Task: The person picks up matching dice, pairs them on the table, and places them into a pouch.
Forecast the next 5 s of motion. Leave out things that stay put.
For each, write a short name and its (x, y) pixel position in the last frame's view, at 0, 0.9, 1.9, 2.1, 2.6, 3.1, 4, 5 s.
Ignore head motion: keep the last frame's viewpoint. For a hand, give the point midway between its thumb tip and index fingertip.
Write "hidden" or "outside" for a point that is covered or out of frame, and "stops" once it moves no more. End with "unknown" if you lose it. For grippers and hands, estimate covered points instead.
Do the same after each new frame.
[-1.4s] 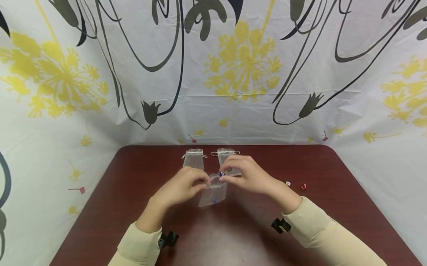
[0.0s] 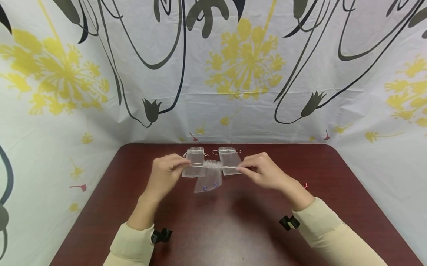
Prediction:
sheer white drawstring pouch with blue dice: (209, 178) (175, 176) (154, 172) (155, 168) stops
blue die: (216, 185) (183, 182) (164, 181) (164, 181) (164, 178) (164, 178) hidden hidden
left hand: (194, 164) (159, 159) (141, 153) (141, 149) (146, 143) (167, 153) (188, 171) (192, 174)
right hand: (240, 172) (209, 172) (175, 168) (174, 161) (181, 147) (191, 149) (229, 160) (258, 165)

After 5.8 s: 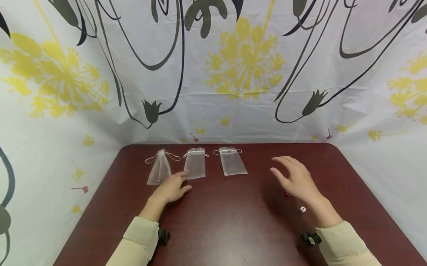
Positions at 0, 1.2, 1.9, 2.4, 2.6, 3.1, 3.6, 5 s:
red die: (288, 194) (288, 194) (288, 192) (288, 190) (289, 183) (279, 177) (259, 180) (221, 205)
right hand: (276, 165) (293, 186) (288, 193) (288, 191) (288, 185) (279, 179) (258, 182) (221, 208)

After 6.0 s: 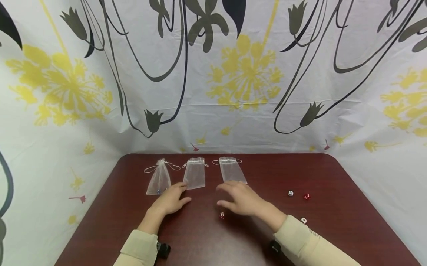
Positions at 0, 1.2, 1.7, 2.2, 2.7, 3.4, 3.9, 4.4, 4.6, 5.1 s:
right hand: (221, 197) (254, 172) (271, 171) (295, 170) (317, 172) (321, 182) (312, 189) (308, 194) (309, 194) (311, 198)

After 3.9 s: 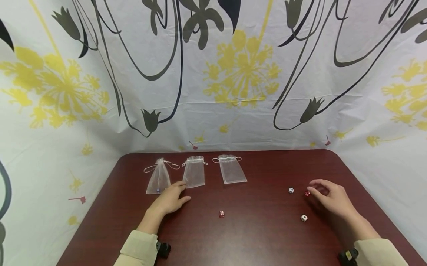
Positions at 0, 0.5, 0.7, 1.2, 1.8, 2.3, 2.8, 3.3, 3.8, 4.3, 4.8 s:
red die: (308, 194) (308, 194) (308, 193) (309, 194) (310, 184) (304, 179) (292, 181) (269, 184) (250, 190) (241, 198) (238, 214)
right hand: (313, 187) (308, 192) (309, 192) (312, 196) (312, 186) (307, 183) (295, 184) (272, 186) (253, 193) (243, 202) (241, 216)

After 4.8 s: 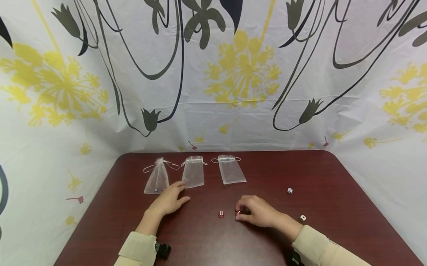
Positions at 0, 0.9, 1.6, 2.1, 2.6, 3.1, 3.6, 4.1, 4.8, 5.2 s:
empty sheer white drawstring pouch: (193, 172) (193, 172) (194, 172) (194, 173) (197, 174) (203, 172) (210, 174) (221, 179) stops
left hand: (191, 192) (191, 175) (188, 170) (189, 173) (194, 173) (198, 172) (204, 175) (214, 179) (214, 172) (214, 171)
right hand: (240, 216) (244, 198) (245, 190) (248, 190) (248, 190) (250, 187) (248, 181) (241, 178) stops

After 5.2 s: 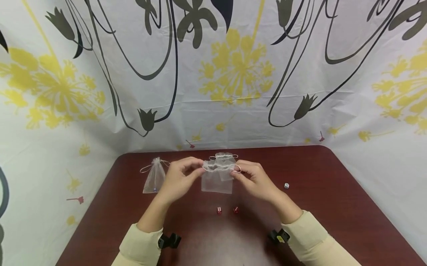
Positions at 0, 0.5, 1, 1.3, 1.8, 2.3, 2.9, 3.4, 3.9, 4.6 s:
empty sheer white drawstring pouch: (218, 177) (214, 182) (218, 191) (218, 187) (216, 185) (211, 187) (199, 180) (195, 181) (195, 182) (200, 183)
red die: (219, 211) (219, 211) (219, 211) (219, 211) (219, 211) (219, 211) (219, 211) (218, 209) (218, 203) (222, 173)
left hand: (210, 168) (208, 166) (209, 178) (208, 181) (207, 180) (202, 178) (192, 176) (189, 177) (190, 178) (193, 178)
right hand: (235, 176) (229, 176) (226, 180) (227, 180) (230, 179) (226, 184) (222, 202) (221, 210) (221, 206) (225, 177)

